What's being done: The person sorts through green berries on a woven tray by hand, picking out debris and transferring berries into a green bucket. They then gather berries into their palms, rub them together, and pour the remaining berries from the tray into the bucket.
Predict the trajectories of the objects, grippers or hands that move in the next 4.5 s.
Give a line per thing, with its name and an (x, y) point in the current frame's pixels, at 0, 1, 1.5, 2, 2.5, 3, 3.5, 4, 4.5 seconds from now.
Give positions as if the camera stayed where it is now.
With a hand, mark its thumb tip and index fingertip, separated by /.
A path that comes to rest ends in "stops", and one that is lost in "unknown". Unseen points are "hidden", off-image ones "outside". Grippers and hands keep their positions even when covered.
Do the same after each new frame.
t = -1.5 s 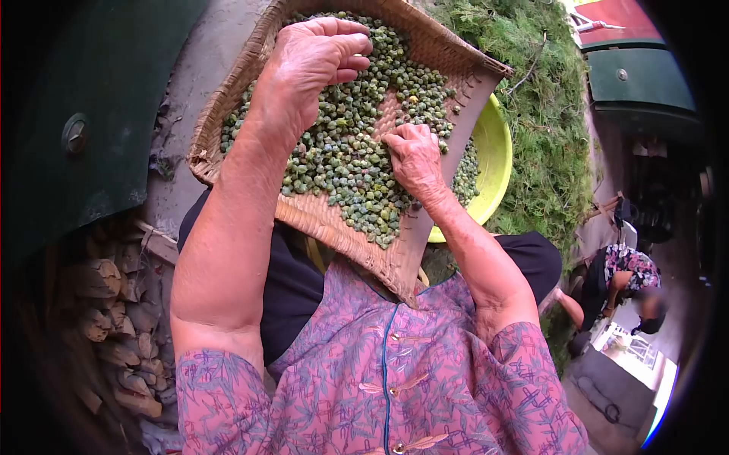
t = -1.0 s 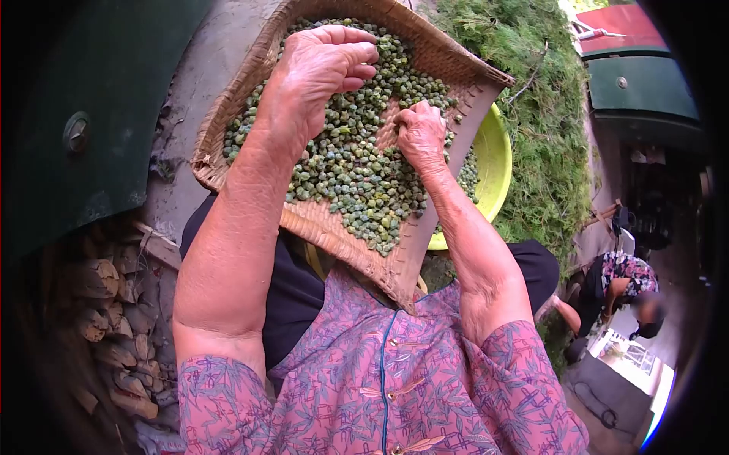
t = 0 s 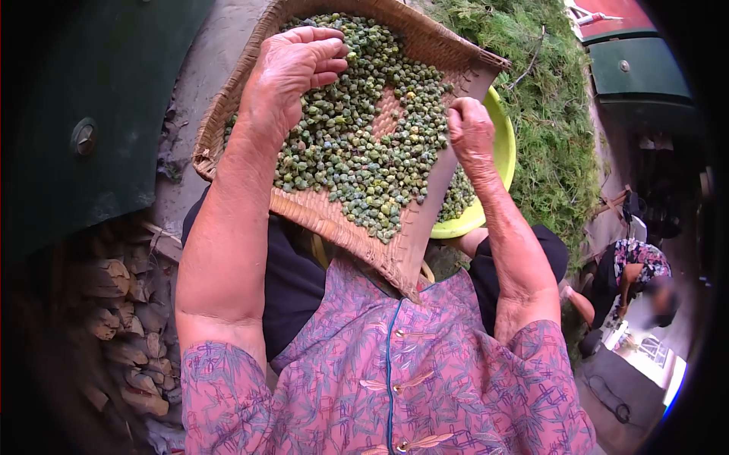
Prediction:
pile of green berries: (347, 125) (384, 132) (376, 127) (393, 131) (369, 115) (387, 121) (375, 106) (373, 111) (366, 109)
left hand: (337, 41)/(340, 38) (393, 171)/(390, 165) (353, 173)/(350, 154) (379, 195)/(371, 178) (374, 150)/(364, 136) (373, 86)/(382, 69) (371, 146)/(376, 121) (363, 133)/(360, 127) (374, 108)/(375, 102)
right hand: (452, 110)/(454, 108) (547, 138)/(549, 126) (561, 133)/(558, 120) (555, 130)/(554, 116) (553, 126)/(553, 113) (554, 123)/(555, 111) (550, 124)/(549, 112) stops

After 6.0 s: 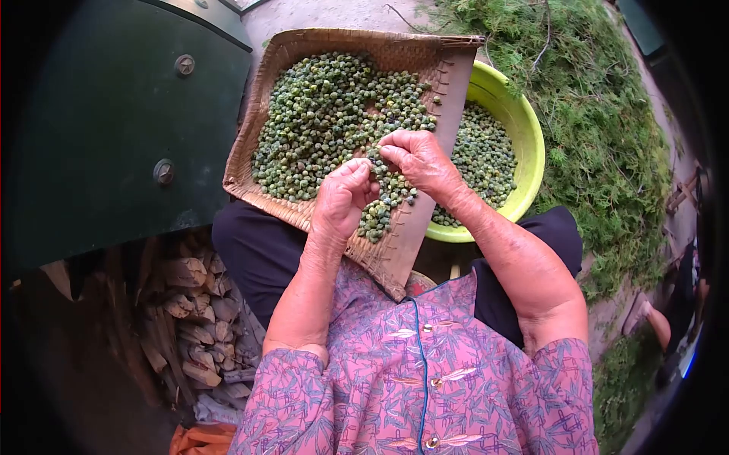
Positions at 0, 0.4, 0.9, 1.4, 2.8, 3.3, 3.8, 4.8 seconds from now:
left hand: (365, 164)/(370, 165) (358, 164)/(365, 164) (365, 178)/(367, 179) (401, 199)/(402, 202) (345, 154)/(341, 145) (351, 142)/(343, 140) (350, 140)/(347, 140) (353, 133)/(351, 132)
right hand: (384, 157)/(380, 151) (378, 172)/(369, 158) (393, 150)/(381, 136) (426, 114)/(419, 105) (430, 109)/(420, 100) (431, 111)/(421, 101) (432, 111)/(424, 101) (425, 116)/(419, 107)

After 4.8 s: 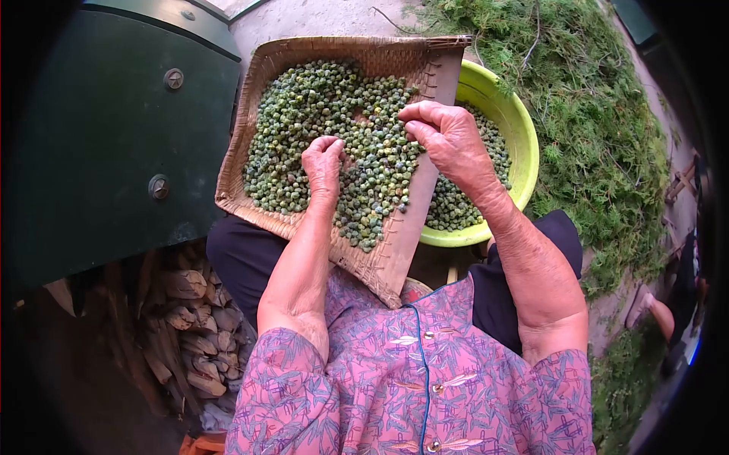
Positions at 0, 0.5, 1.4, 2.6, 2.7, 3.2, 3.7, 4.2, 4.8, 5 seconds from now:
pile of green berries: (333, 134) (321, 146) (321, 146) (321, 146) (321, 146) (331, 141) stops
left hand: (341, 143)/(339, 142) (374, 175)/(381, 172) (366, 195)/(371, 196) (441, 277)/(439, 273) (448, 270)/(452, 260) (336, 120)/(324, 107) (334, 127)/(338, 126) (353, 189)/(357, 186) (313, 284)/(316, 282) (307, 284)/(310, 283)
right hand: (409, 125)/(403, 116) (382, 181)/(379, 173) (376, 196)/(371, 190) (389, 156)/(378, 146) (394, 151)/(382, 141) (415, 122)/(401, 115) (408, 131)/(398, 123) (370, 188)/(365, 177) (367, 187)/(361, 175) (356, 183)/(350, 174)

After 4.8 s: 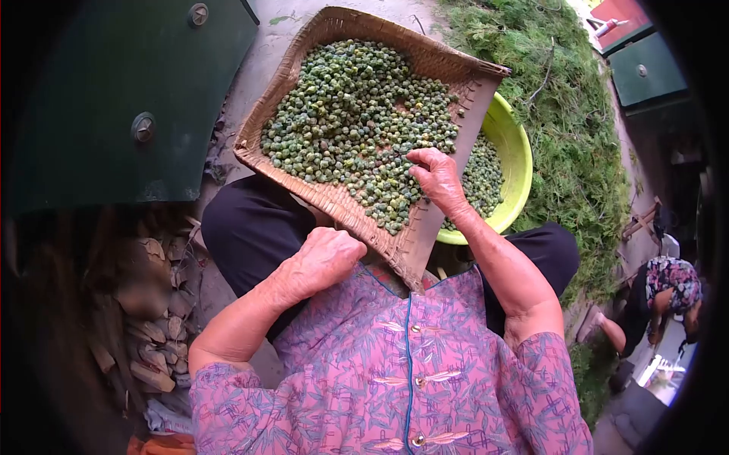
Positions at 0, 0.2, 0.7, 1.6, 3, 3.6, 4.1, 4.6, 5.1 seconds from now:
left hand: (347, 259)/(350, 257) (338, 259)/(340, 259) (289, 41)/(296, 35) (282, 36)/(284, 33) (294, 35)/(296, 31) stops
right hand: (413, 170)/(409, 157) (401, 163)/(396, 154) (347, 161)/(340, 138) (353, 190)/(343, 175) (378, 136)/(378, 127) (354, 164)/(356, 157) (365, 165)/(361, 163) (376, 173)/(376, 171) (377, 185)/(375, 181)

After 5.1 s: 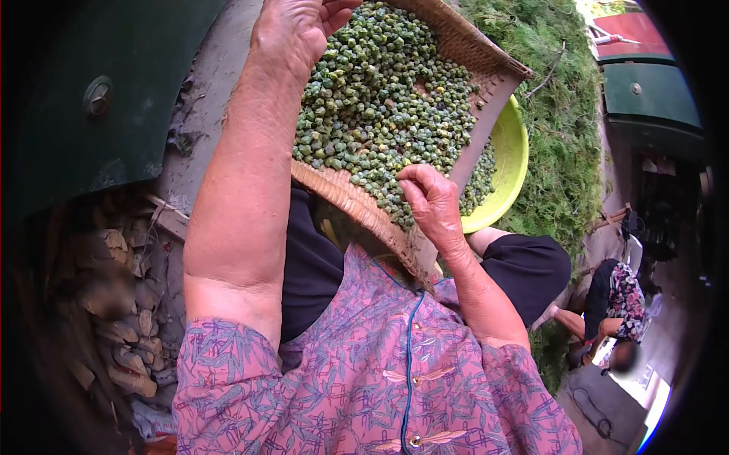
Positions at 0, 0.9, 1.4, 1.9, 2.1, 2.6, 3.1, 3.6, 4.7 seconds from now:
right hand: (406, 182)/(404, 177) (350, 164)/(352, 156) (337, 141)/(339, 143) (356, 236)/(358, 226) (354, 182)/(356, 176) (327, 167)/(331, 167) (391, 143)/(392, 145) (432, 96)/(435, 97) (427, 169)/(426, 171)

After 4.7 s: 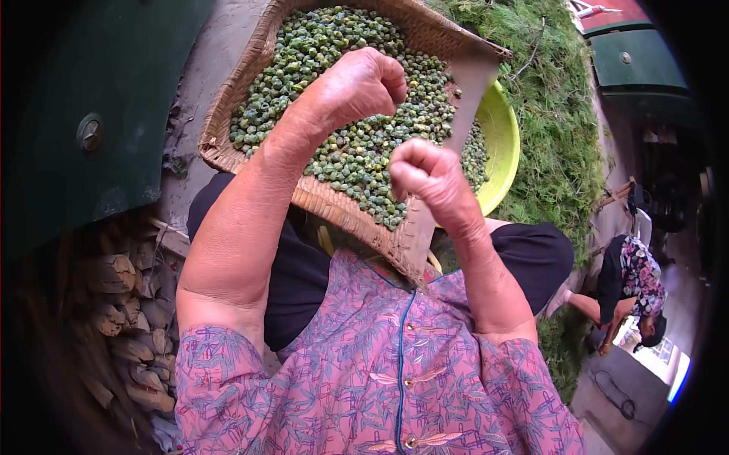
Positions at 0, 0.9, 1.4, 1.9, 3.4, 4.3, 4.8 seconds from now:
pile of green berries: (349, 127) (350, 113) (350, 111) (348, 113) (348, 112) (352, 109) (351, 115)
left hand: (388, 110)/(396, 101) (362, 29)/(368, 24) (364, 27)/(369, 22) stops
right hand: (391, 168)/(391, 170) (384, 105)/(387, 83) (356, 167)/(348, 142) (371, 120)/(363, 109) (338, 171)/(334, 158) (358, 165)/(357, 144) (395, 94)/(397, 80)

